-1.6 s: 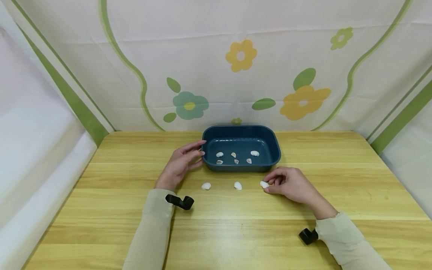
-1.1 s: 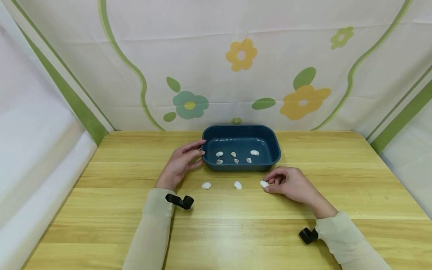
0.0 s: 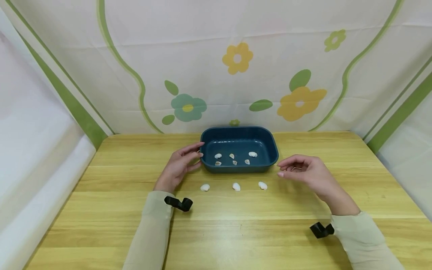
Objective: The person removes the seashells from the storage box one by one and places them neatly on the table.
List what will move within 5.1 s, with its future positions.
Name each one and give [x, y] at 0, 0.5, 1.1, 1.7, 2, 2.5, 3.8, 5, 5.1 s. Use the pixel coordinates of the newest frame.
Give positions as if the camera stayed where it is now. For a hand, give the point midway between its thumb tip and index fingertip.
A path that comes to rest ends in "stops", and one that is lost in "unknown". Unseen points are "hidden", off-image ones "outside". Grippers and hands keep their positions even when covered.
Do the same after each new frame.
right hand: [281, 171] [278, 170] [246, 159] [221, 152] [217, 150] [217, 152] [217, 155] stops

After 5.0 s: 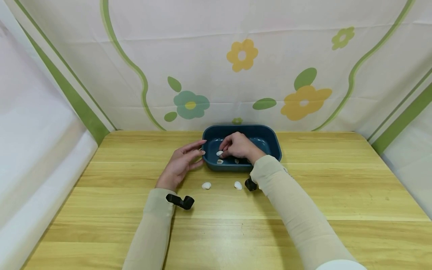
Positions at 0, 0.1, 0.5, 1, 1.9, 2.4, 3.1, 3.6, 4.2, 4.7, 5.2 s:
white rounded seashell: [219, 153] [219, 153] [219, 150] [219, 144] [221, 133] [230, 127] [230, 163] [215, 199] [208, 205] stops
right hand: [220, 154] [220, 154] [219, 151] [219, 145] [221, 132] [230, 128] [231, 165] [214, 202] [206, 209] stops

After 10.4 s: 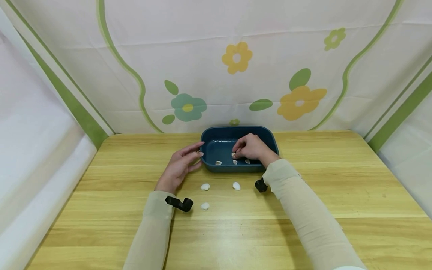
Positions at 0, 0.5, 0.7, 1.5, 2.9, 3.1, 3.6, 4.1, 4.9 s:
small beige seashell: [234, 154] [233, 151] [233, 145] [235, 135] [237, 189] [236, 196] [237, 201] stops
right hand: [233, 155] [233, 152] [233, 147] [235, 134] [237, 192] [236, 200] [236, 206] stops

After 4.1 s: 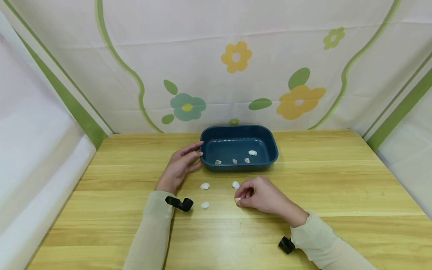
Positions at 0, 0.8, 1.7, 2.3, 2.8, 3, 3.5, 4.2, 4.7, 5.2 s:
white ridged seashell: [252, 152] [252, 152] [252, 152] [252, 152] [252, 152] [252, 152] [252, 152] [250, 153] [241, 156] [240, 155]
right hand: [237, 204] [238, 205] [253, 186] [266, 175] [266, 175] [262, 172] [249, 146] [244, 148] [241, 153] [239, 156]

